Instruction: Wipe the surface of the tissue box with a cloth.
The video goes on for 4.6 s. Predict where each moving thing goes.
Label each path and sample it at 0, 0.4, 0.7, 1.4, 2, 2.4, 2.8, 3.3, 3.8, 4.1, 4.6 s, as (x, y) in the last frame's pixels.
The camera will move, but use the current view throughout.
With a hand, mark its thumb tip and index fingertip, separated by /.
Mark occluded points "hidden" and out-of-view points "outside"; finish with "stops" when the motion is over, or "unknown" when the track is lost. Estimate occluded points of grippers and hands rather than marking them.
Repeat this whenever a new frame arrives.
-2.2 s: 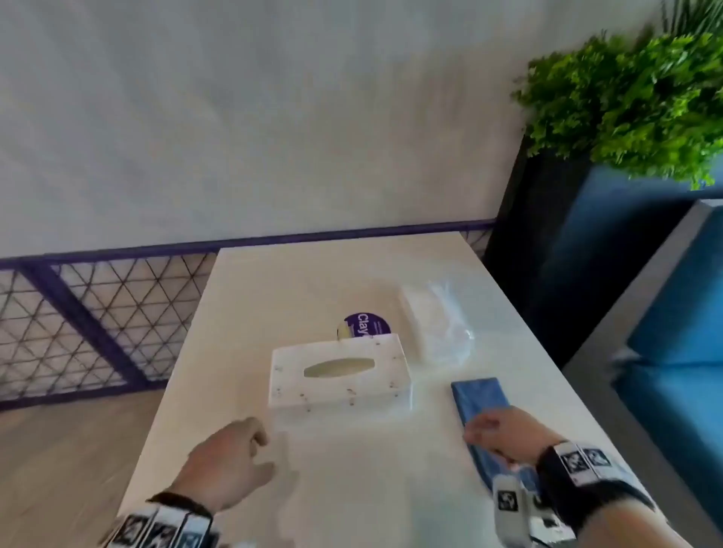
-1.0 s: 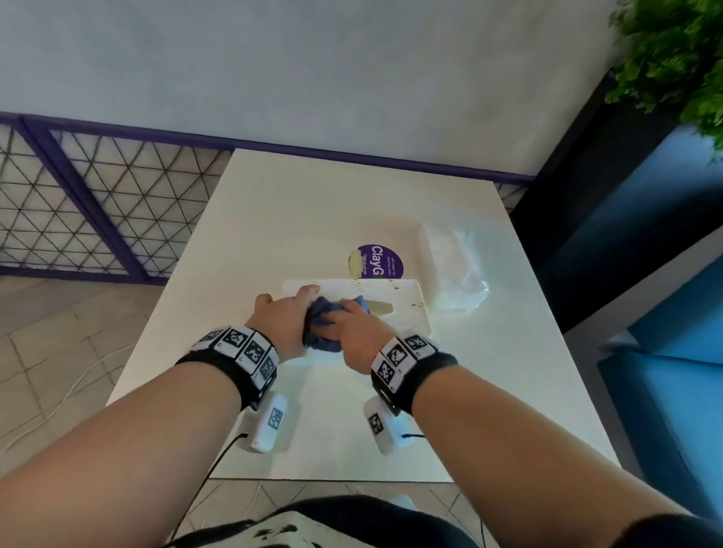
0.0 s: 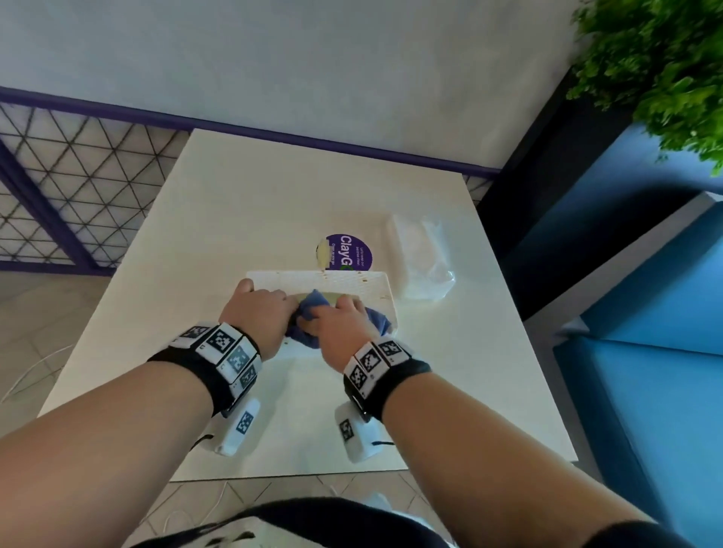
white tissue box cover: (322, 303) (320, 312) (321, 312) (304, 297) (309, 299) (327, 324) (327, 316) (326, 315) (325, 315) (324, 326) (321, 339)
blue cloth: (325, 319) (345, 314) (405, 315) (357, 316) (360, 326) (434, 305) (337, 330) (335, 334) (335, 333) (341, 300) (400, 306)
left hand: (275, 320)/(291, 311) (274, 323)/(293, 309) (262, 318)/(291, 298) (326, 319)/(335, 324) (323, 325)/(329, 329) (305, 331)/(333, 308) (321, 368)/(316, 303) (322, 368)/(309, 297) (322, 369)/(310, 299) (320, 368)/(310, 299) (288, 359)/(316, 300)
right hand: (325, 338)/(299, 320) (359, 337)/(340, 320) (422, 323)/(401, 316) (365, 306)/(366, 277) (357, 338)/(354, 319) (439, 288)/(428, 278) (338, 341)/(344, 304) (331, 348)/(344, 306) (325, 349)/(342, 302) (330, 315)/(348, 277) (402, 301)/(403, 306)

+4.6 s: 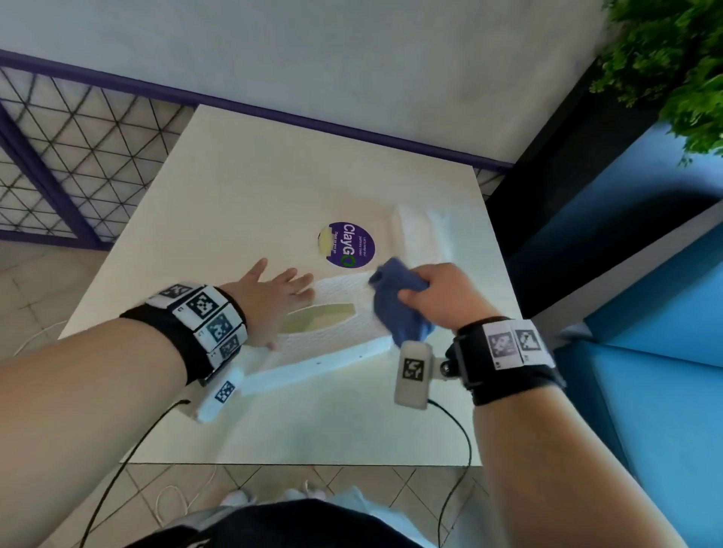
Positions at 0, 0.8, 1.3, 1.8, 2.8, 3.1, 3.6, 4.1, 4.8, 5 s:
white tissue box cover: (316, 330) (311, 325) (310, 326) (311, 325) (311, 323) (315, 325) (321, 318) (323, 321) (328, 326) (337, 318)
blue cloth: (399, 301) (356, 326) (352, 324) (359, 321) (398, 360) (436, 342) (287, 293) (310, 303) (369, 289) (283, 299)
left hand: (281, 348)/(313, 289) (309, 353)/(308, 289) (309, 354)/(308, 289) (309, 354)/(309, 289) (315, 342)/(294, 299) (299, 321)/(306, 291) (269, 350)/(260, 276) (299, 354)/(279, 291) (274, 361)/(271, 279) (274, 361)/(270, 293)
right hand: (402, 295)/(402, 300) (354, 346)/(373, 309) (352, 327)/(364, 295) (357, 323)/(372, 290) (406, 346)/(385, 331) (448, 328)/(441, 312) (277, 323)/(280, 286) (305, 320)/(299, 292) (360, 305)/(367, 275) (278, 323)/(279, 288)

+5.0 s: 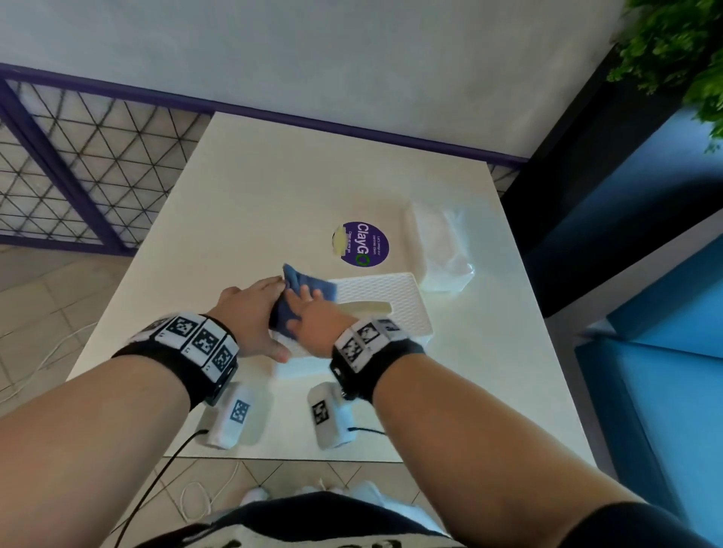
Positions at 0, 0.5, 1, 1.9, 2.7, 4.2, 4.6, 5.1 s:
white tissue box cover: (352, 315) (353, 318) (350, 326) (357, 275) (354, 282) (324, 232) (336, 250) (339, 250)
blue cloth: (299, 297) (302, 318) (421, 304) (366, 283) (393, 226) (441, 248) (407, 232) (397, 250)
left hand: (292, 358)/(287, 292) (292, 360)/(283, 291) (291, 359)/(279, 281) (350, 265)/(354, 264) (333, 257)/(353, 244) (278, 268)/(293, 212) (304, 277)/(301, 221) (290, 276)/(293, 218)
right hand: (295, 321)/(295, 287) (308, 348)/(285, 324) (435, 311)/(414, 298) (355, 297)/(362, 248) (378, 224)/(390, 186) (457, 207)/(469, 191) (409, 187)/(411, 171) (421, 205)/(413, 191)

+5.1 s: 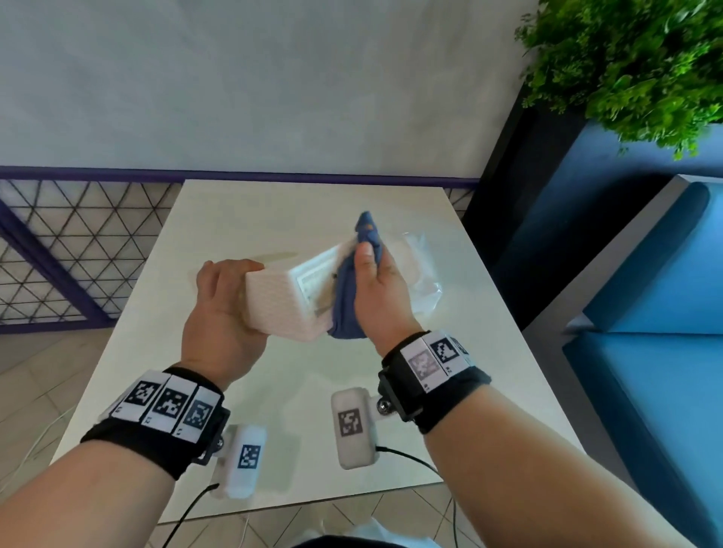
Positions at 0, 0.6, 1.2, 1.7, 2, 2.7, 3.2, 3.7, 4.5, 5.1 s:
white tissue box cover: (303, 290) (302, 255) (291, 255) (326, 254) (303, 271) (328, 274) (321, 274) (321, 277) (284, 296) (293, 270)
blue cloth: (352, 282) (348, 304) (385, 269) (294, 251) (387, 221) (266, 265) (271, 279) (292, 276) (354, 275) (349, 259)
white ribbed base tray: (323, 285) hidden hidden hidden hidden hidden hidden hidden (306, 327) hidden
left hand: (261, 322)/(255, 268) (301, 346)/(310, 267) (238, 306)/(221, 242) (283, 312)/(248, 261) (273, 326)/(237, 267) (265, 307)/(251, 260) (277, 322)/(247, 271) (278, 323)/(250, 262) (264, 340)/(207, 229) (275, 318)/(247, 254)
right hand: (363, 240)/(359, 229) (333, 267)/(344, 284) (390, 231)/(390, 232) (268, 276)/(284, 223) (353, 229)/(379, 206) (233, 298)/(245, 244) (245, 296)/(247, 248) (272, 295)/(271, 244) (351, 305)/(334, 226) (324, 233)/(335, 226)

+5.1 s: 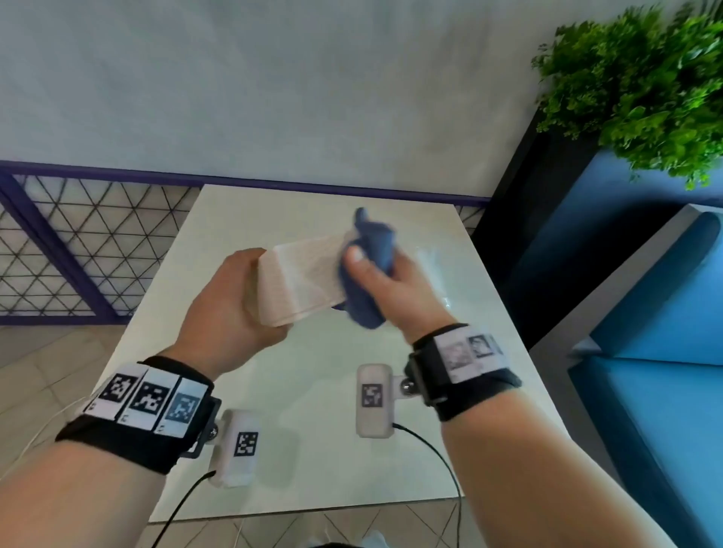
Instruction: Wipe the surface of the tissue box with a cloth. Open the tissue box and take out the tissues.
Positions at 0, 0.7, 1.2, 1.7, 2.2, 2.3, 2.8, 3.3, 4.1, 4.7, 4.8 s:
white tissue box cover: (311, 277) (322, 291) (313, 294) (326, 317) (282, 347) (286, 346) (301, 342) (305, 337) (305, 326) (305, 323) (310, 318)
blue cloth: (367, 269) (333, 269) (352, 281) (369, 317) (427, 401) (419, 402) (422, 398) (429, 383) (417, 361) stops
left hand: (290, 323)/(267, 259) (300, 328)/(277, 269) (296, 336)/(284, 273) (304, 354)/(303, 292) (319, 379)/(331, 343) (323, 377)/(336, 346) (332, 420)/(346, 363) (332, 407)/(336, 345) (309, 413)/(310, 382) (310, 402)/(315, 388) (299, 412)/(310, 384)
right hand: (346, 243)/(355, 236) (305, 266)/(315, 228) (326, 263)/(337, 241) (370, 276)/(359, 265) (413, 384)/(418, 345) (424, 388)/(431, 350) (431, 389)/(435, 360) (422, 402)/(420, 361) (324, 374)/(294, 293) (331, 356)/(301, 289) (334, 350)/(307, 280)

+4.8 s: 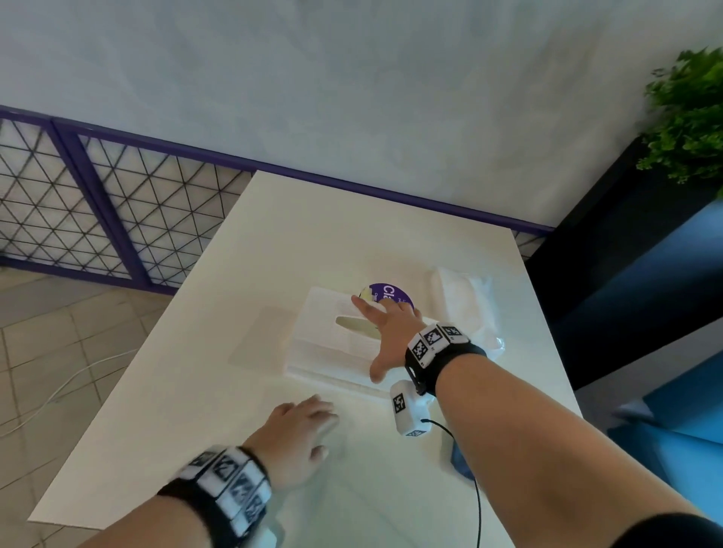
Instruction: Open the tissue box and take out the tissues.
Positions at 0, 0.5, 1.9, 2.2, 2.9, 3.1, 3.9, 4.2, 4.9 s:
white tissue box cover: (352, 339) hidden (317, 265) stops
plastic-wrapped tissue pack: (468, 311) hidden hidden hidden (236, 377) (242, 403) (233, 406) (236, 404) (229, 406)
white ribbed base tray: (339, 382) (339, 382) (339, 382) (339, 382) (362, 364) (374, 360) stops

